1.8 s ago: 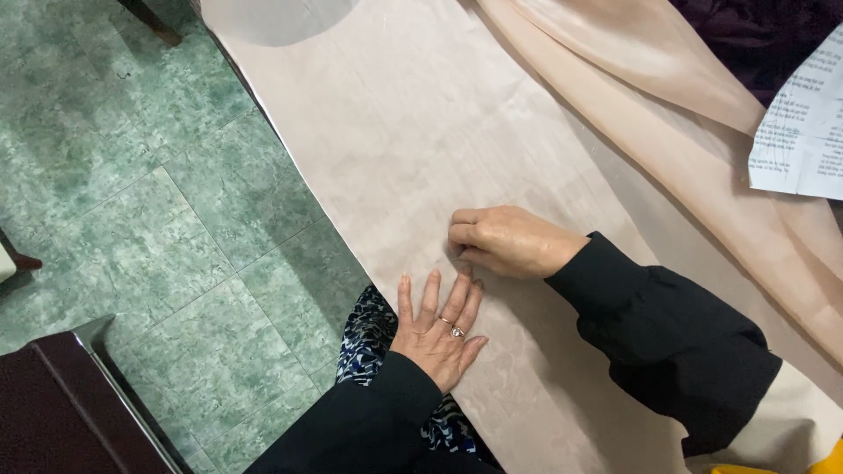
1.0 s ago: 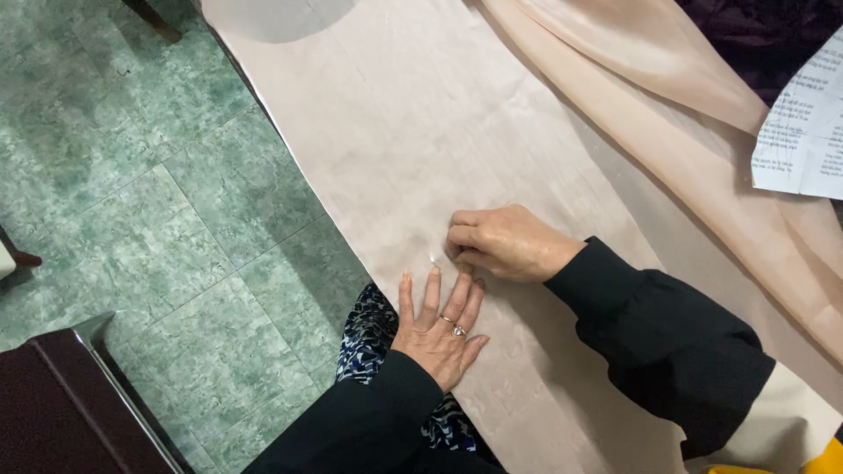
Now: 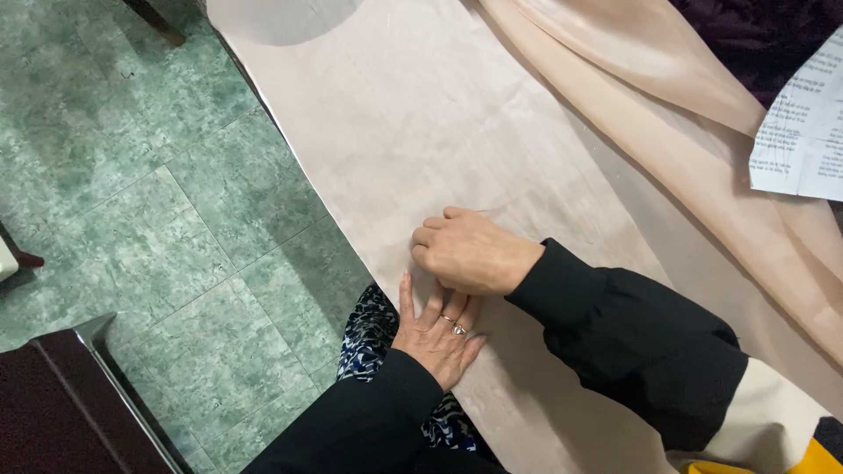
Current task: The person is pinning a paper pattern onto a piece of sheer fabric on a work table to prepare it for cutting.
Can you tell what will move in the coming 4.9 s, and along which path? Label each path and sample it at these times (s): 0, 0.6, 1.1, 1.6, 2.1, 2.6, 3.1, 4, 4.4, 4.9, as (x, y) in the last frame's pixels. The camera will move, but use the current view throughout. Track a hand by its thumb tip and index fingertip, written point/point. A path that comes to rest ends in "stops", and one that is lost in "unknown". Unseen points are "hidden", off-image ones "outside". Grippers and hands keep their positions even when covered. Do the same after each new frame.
sewing needle with thread: hidden hidden hidden (480, 165) (503, 141) (516, 127) (483, 188) (441, 267) stops
right hand: (428, 264)/(434, 263) (422, 260)/(420, 260) (437, 217)/(440, 221) (479, 170)/(481, 177) (505, 147)/(508, 157) (518, 136)/(522, 145) (494, 164)/(492, 169) (458, 264)/(455, 271) (458, 260)/(453, 268) (449, 259)/(449, 266)

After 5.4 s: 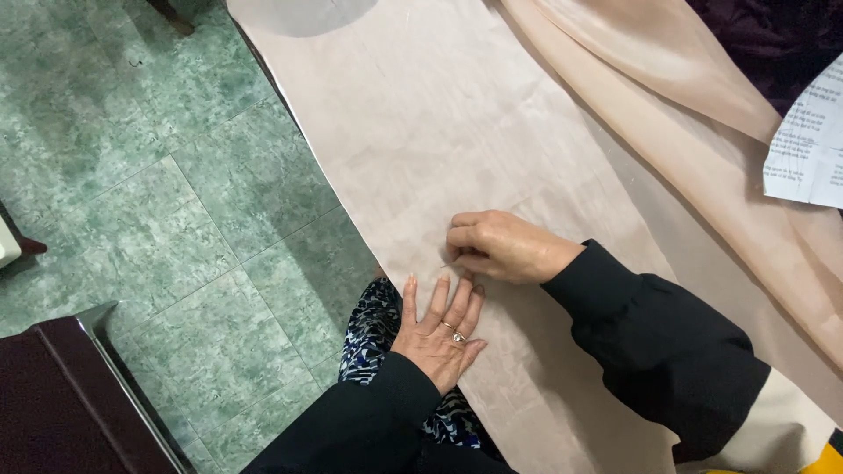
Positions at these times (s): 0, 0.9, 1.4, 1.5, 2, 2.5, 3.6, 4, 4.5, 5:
left hand: (487, 345)/(482, 289) (488, 345)/(481, 291) (487, 345)/(482, 288) (489, 344)/(482, 289) (400, 298)/(375, 283) (415, 291)/(391, 296) (412, 289)/(412, 296) (438, 291)/(432, 302) stops

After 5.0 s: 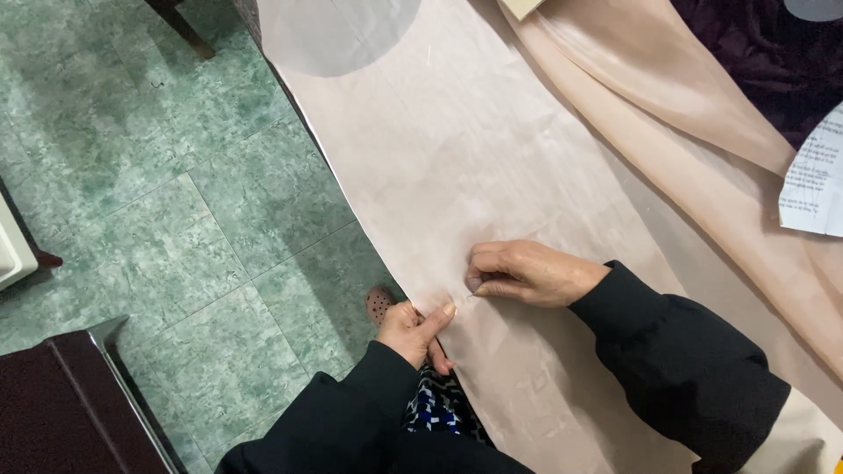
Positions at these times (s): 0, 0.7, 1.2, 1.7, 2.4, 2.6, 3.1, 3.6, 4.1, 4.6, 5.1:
sewing needle with thread: (468, 296) (468, 296) (464, 299) (461, 297) (456, 300) (458, 298) (462, 297) (463, 297) (440, 305) (439, 295) (520, 272)
left hand: (455, 312)/(453, 323) (454, 315)/(452, 323) (455, 313)/(455, 320) (444, 314)/(443, 317) (444, 313)/(434, 313) (442, 314)/(436, 312) (438, 310)/(441, 315) (441, 311)/(443, 317) (439, 308)/(444, 311) (434, 310)/(435, 312) (424, 314)/(424, 317)
right hand: (470, 292)/(489, 290) (471, 288)/(489, 291) (468, 293)/(483, 296) (473, 290)/(487, 292) (462, 297)/(477, 297) (465, 292)/(482, 297) (467, 291)/(486, 297) (467, 293)/(484, 297) (447, 309)/(445, 307) (450, 283)/(443, 293) (516, 278)/(510, 279)

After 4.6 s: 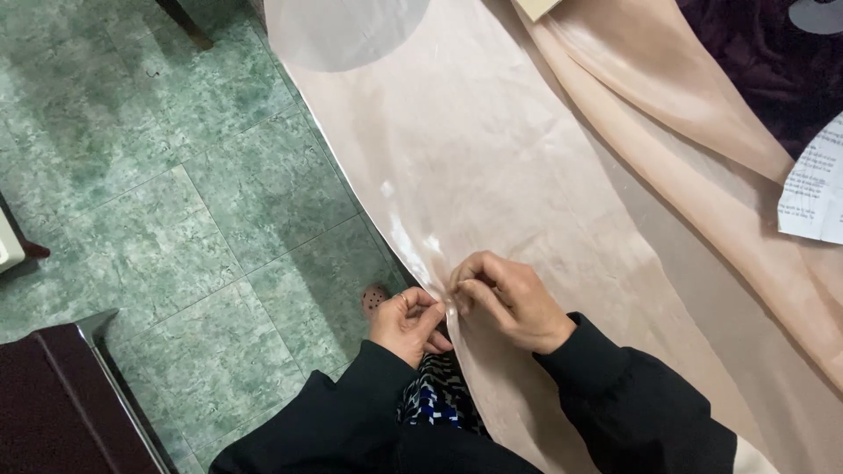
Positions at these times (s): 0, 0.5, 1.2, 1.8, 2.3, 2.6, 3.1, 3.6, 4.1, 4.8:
sewing needle with thread: (452, 291) (532, 270) (587, 273) (563, 289) (532, 260) (515, 254) (518, 254) (443, 312) stops
left hand: (441, 307)/(441, 309) (431, 310)/(430, 313) (428, 311)/(428, 315) (438, 306)/(431, 316) (435, 306)/(429, 317) (424, 307)/(419, 320) (421, 304)/(416, 316) (425, 318)/(424, 323) stops
right hand: (463, 279)/(455, 289) (528, 276)/(521, 277) (582, 279)/(574, 279) (559, 294)/(556, 296) (530, 266)/(521, 270) (516, 253)/(508, 263) (519, 255)/(511, 264) (458, 313)/(457, 312) stops

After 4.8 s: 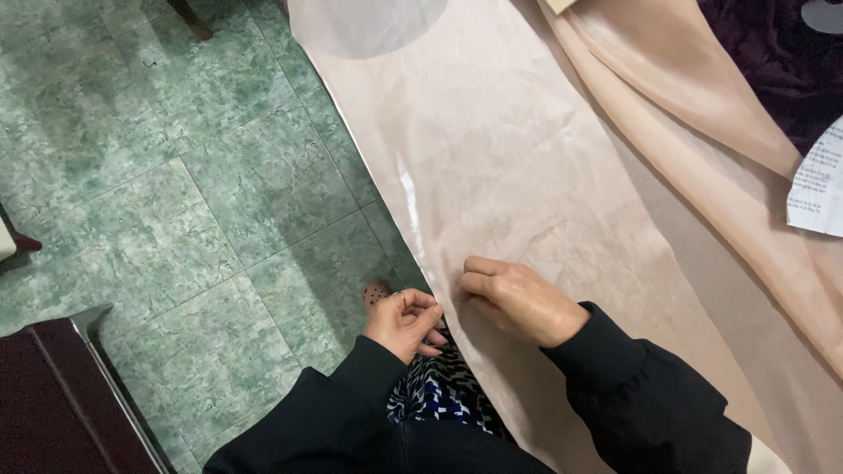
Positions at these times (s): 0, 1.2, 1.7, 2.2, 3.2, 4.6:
sheer peach sleeve-shaped fabric piece: (537, 261) (537, 262) (541, 262) (539, 264) (539, 263) (550, 287)
sewing needle with thread: (456, 299) (436, 306) (536, 296) (553, 306) (562, 280) hidden
left hand: (442, 309)/(438, 309) (442, 316)/(441, 310) (445, 310)/(439, 315) (439, 311)/(434, 313) (446, 303)/(438, 311) (557, 146)/(573, 133)
right hand: (471, 301)/(471, 304) (442, 307)/(438, 311) (536, 304)/(532, 305) (552, 312)/(549, 316) (558, 285)/(552, 285) outside

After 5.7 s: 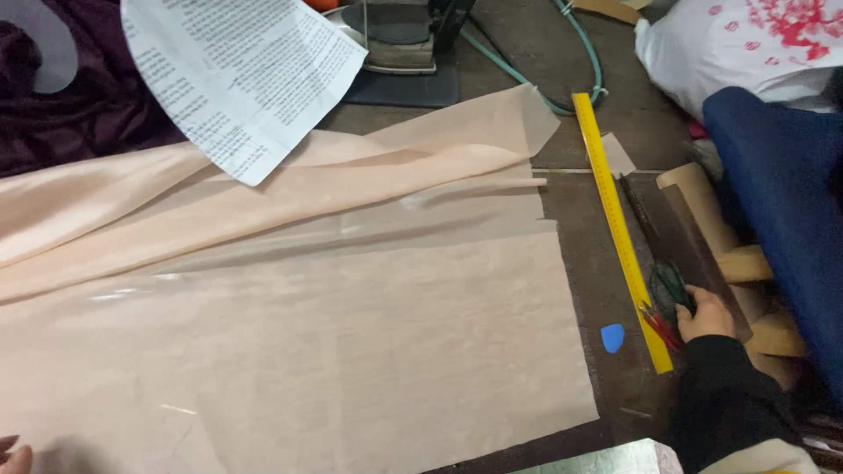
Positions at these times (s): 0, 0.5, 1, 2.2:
red-handled thread snips: (661, 327) (664, 324) hidden outside
right hand: (681, 305)/(687, 285) (661, 331)/(665, 312) unknown

